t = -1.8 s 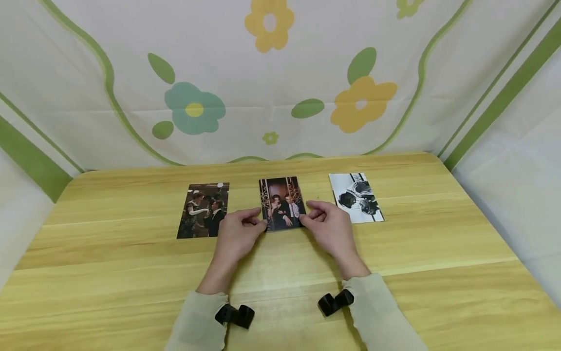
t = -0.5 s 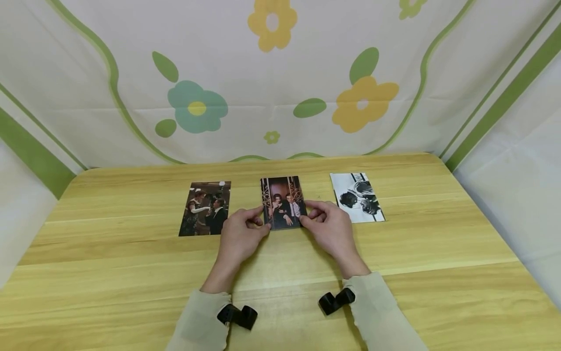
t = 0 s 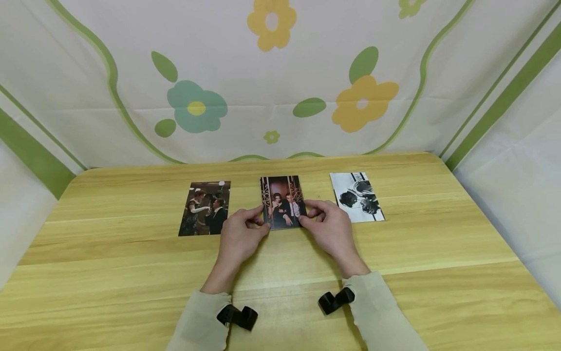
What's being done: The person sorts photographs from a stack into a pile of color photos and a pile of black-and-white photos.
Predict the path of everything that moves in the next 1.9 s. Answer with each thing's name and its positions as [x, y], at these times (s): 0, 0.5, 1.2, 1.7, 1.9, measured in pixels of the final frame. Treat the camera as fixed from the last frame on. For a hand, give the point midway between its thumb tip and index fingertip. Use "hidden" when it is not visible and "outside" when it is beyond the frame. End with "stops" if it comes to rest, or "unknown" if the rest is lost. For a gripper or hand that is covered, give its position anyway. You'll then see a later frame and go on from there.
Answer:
color photo of a seated couple: [284, 202] [284, 201] [283, 193] [279, 191] [266, 192]
left hand: [266, 217] [265, 214] [262, 206] [255, 203] [242, 202]
right hand: [302, 211] [302, 211] [303, 202] [298, 201] [285, 202]

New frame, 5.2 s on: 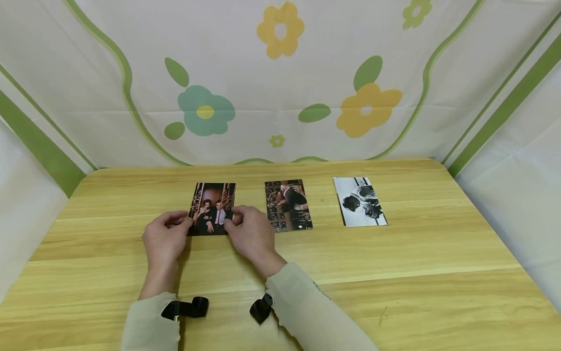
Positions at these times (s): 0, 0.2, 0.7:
left hand: [186, 218] [184, 217] [203, 207]
right hand: [226, 216] [228, 216] [286, 198]

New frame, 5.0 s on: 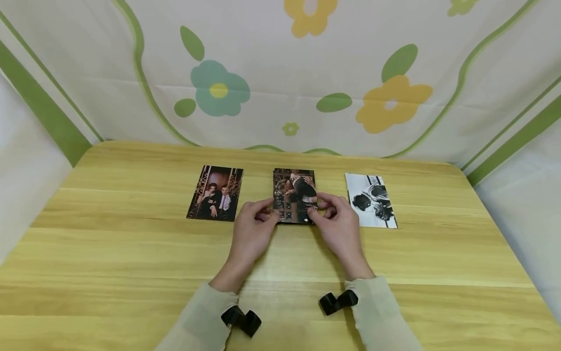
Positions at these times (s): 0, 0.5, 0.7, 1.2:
color photo of figures by ornate ironwork: [295, 196] [295, 188] [294, 183] [291, 184]
left hand: [276, 207] [273, 201] [272, 196] [267, 196]
right hand: [312, 204] [315, 196] [316, 192] [311, 192]

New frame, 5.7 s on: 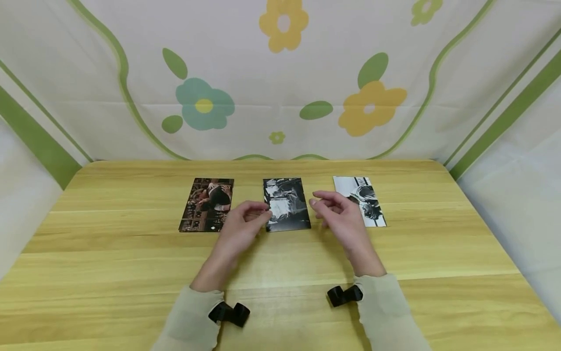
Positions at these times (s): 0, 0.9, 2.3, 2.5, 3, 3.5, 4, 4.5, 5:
dark black-and-white photo with a white patch: [287, 204] [286, 204] [287, 202] [287, 200] [287, 201] [287, 199] [286, 195] [298, 192] [346, 191]
left hand: [270, 213] [270, 212] [268, 208] [267, 209] [266, 210] [265, 207] [265, 203] [277, 199] [329, 197]
right hand: [313, 200] [305, 209] [303, 209] [304, 207] [304, 207] [305, 203] [306, 201] [317, 196] [366, 192]

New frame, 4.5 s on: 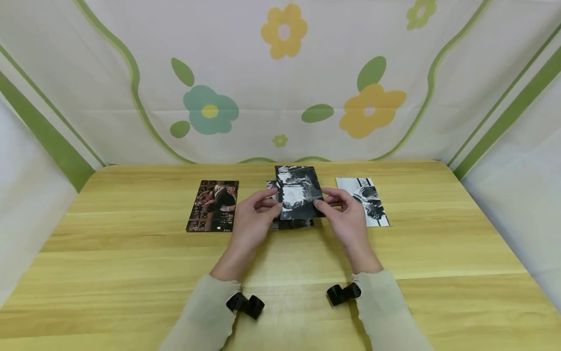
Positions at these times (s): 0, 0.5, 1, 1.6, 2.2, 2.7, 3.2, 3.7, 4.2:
dark black-and-white photo with a white patch: [300, 192] [347, 190] [367, 201] [358, 200] stops
left hand: [280, 199] [331, 197] [352, 205] [344, 205] [346, 206] [345, 206] [346, 206] [346, 208] [320, 200]
right hand: [319, 196] [368, 191] [390, 200] [382, 201] [382, 201] [383, 201] [382, 201] [390, 197] [355, 190]

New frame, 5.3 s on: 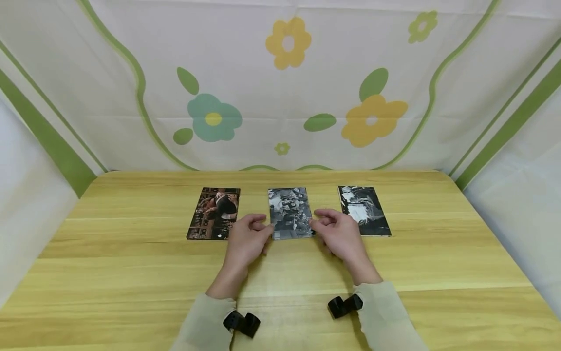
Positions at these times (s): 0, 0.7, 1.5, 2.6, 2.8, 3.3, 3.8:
gray black-and-white photo of a crowd: [290, 213] [290, 212] [289, 212] [289, 203] [289, 204] [289, 204] [288, 199]

